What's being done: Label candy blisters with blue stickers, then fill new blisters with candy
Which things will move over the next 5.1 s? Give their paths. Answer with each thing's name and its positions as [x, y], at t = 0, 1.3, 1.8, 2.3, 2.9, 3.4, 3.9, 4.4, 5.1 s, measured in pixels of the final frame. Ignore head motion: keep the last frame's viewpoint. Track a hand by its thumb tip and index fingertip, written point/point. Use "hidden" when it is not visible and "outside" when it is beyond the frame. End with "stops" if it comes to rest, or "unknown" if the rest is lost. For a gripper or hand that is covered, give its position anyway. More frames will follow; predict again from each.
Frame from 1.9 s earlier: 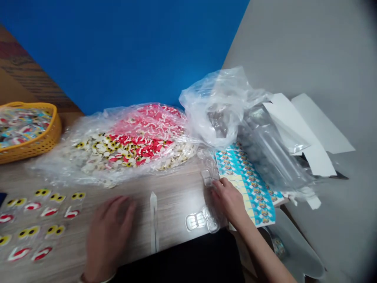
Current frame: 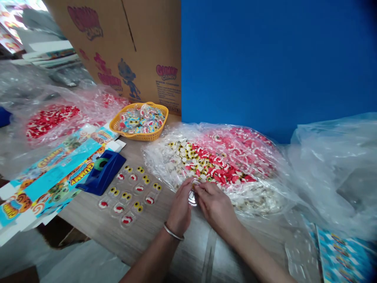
clear candy blister: [193, 194] [195, 191] [197, 194] [190, 204] [168, 210] [167, 202] stops
clear candy blister: hidden hidden hidden hidden hidden hidden [307, 267] [259, 259] [233, 242]
right hand: [200, 195]/[193, 188] [202, 196]/[198, 194] [200, 207]/[198, 204] [195, 218]/[193, 217] [174, 212]/[175, 202] [173, 207]/[173, 199] [307, 282]/outside [261, 281]/[256, 281] [240, 264]/[238, 265]

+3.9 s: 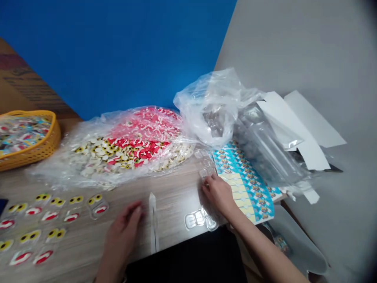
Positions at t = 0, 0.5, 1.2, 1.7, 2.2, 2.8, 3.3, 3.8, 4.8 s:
clear candy blister: [205, 176] [171, 189] [151, 191] [158, 193] [152, 191] [125, 174] [128, 179] stops
clear candy blister: hidden hidden hidden hidden [172, 191] [190, 176] stops
left hand: [149, 204]/[148, 201] [171, 188]/[171, 181] [151, 190]/[155, 183] [158, 194]/[160, 182] [150, 187]/[154, 181] [119, 164]/[124, 164] [124, 172]/[129, 172] [120, 173]/[128, 173] [124, 176]/[126, 174]
right hand: [206, 184]/[206, 185] [171, 200]/[173, 202] [156, 200]/[159, 203] [157, 192]/[160, 196] [172, 185]/[175, 190] [153, 169]/[149, 169] [155, 173]/[152, 169] [148, 161]/[150, 160] [142, 163]/[128, 161]

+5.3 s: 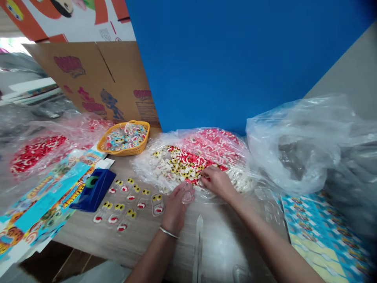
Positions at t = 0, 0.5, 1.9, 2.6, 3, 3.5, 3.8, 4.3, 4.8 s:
clear candy blister: [188, 194] [195, 191] [194, 192] [193, 192] [192, 198] [186, 194] [188, 197] [193, 196] [193, 201]
left hand: [188, 187]/[187, 183] [195, 184]/[195, 181] [192, 184]/[191, 182] [195, 186]/[194, 183] [199, 188]/[195, 183] [192, 185]/[188, 183] [195, 187]/[191, 184] [196, 189]/[195, 187] [193, 192]/[194, 190]
right hand: [203, 177]/[203, 177] [200, 181]/[196, 181] [200, 163]/[201, 165] [199, 193]/[197, 192] [201, 191]/[201, 192] [207, 181]/[208, 181] [205, 182]/[202, 179] [201, 202]/[198, 201] [197, 219]/[192, 212]

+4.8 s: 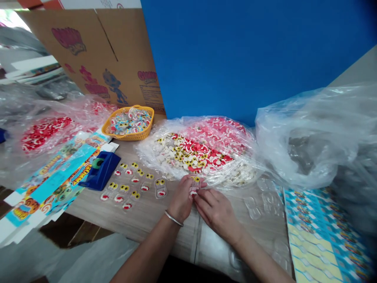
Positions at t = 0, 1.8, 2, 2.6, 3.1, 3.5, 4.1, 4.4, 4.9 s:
clear candy blister: [194, 187] [143, 205] stops
clear candy blister: [252, 208] [220, 206] [197, 195] [182, 177] [182, 176] [183, 178] stops
right hand: [199, 204]/[194, 198] [218, 214]/[220, 214] [205, 195]/[204, 198] [192, 160]/[190, 161] [191, 162]/[188, 162] [193, 167]/[191, 170] [197, 169]/[195, 171] [202, 163]/[201, 160] [202, 163]/[201, 160]

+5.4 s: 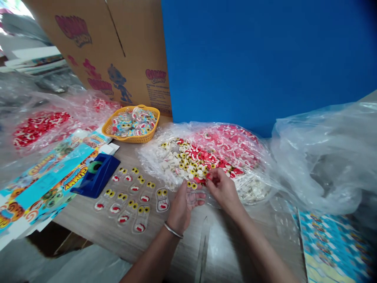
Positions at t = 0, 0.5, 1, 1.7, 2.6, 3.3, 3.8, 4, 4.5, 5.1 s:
clear candy blister: [193, 194] [195, 194] [196, 198] [198, 220] [164, 239] [152, 228] stops
clear candy blister: hidden hidden hidden hidden hidden hidden [275, 223] [238, 221] [197, 197] [197, 193]
left hand: [188, 180]/[196, 181] [193, 181]/[201, 183] [193, 185]/[203, 186] [196, 206]/[204, 206] [151, 244]/[157, 234] [179, 243]/[176, 226] [256, 247]/[251, 235] [241, 223]/[240, 211] [191, 181]/[196, 178] [192, 180]/[198, 178]
right hand: [209, 181]/[207, 175] [198, 202]/[195, 205] [202, 211]/[197, 212] [202, 228]/[198, 227] [174, 235]/[170, 232] [224, 239]/[221, 240] [277, 231]/[275, 235] [242, 234]/[243, 242] [208, 170]/[207, 169] [203, 172]/[202, 172]

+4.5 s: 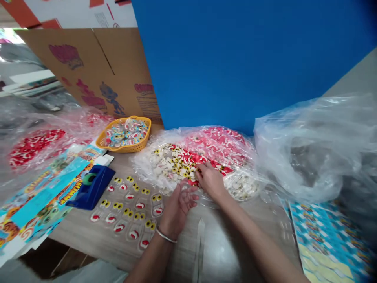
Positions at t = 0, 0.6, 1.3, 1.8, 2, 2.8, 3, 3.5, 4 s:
clear candy blister: [188, 198] [189, 195] [188, 195] [187, 192] [188, 194] [190, 210] [187, 219] [175, 245] [166, 239]
left hand: [182, 184]/[187, 180] [183, 182]/[190, 180] [190, 185]/[190, 183] [188, 184]/[190, 182] [187, 182]/[189, 182] unknown
right hand: [199, 172]/[198, 171] [194, 173]/[193, 174] [192, 188]/[192, 191] [194, 189]/[192, 190] [202, 173]/[199, 173] [198, 219]/[196, 225] [197, 227]/[195, 230] [185, 228]/[184, 233] [176, 226]/[174, 231]

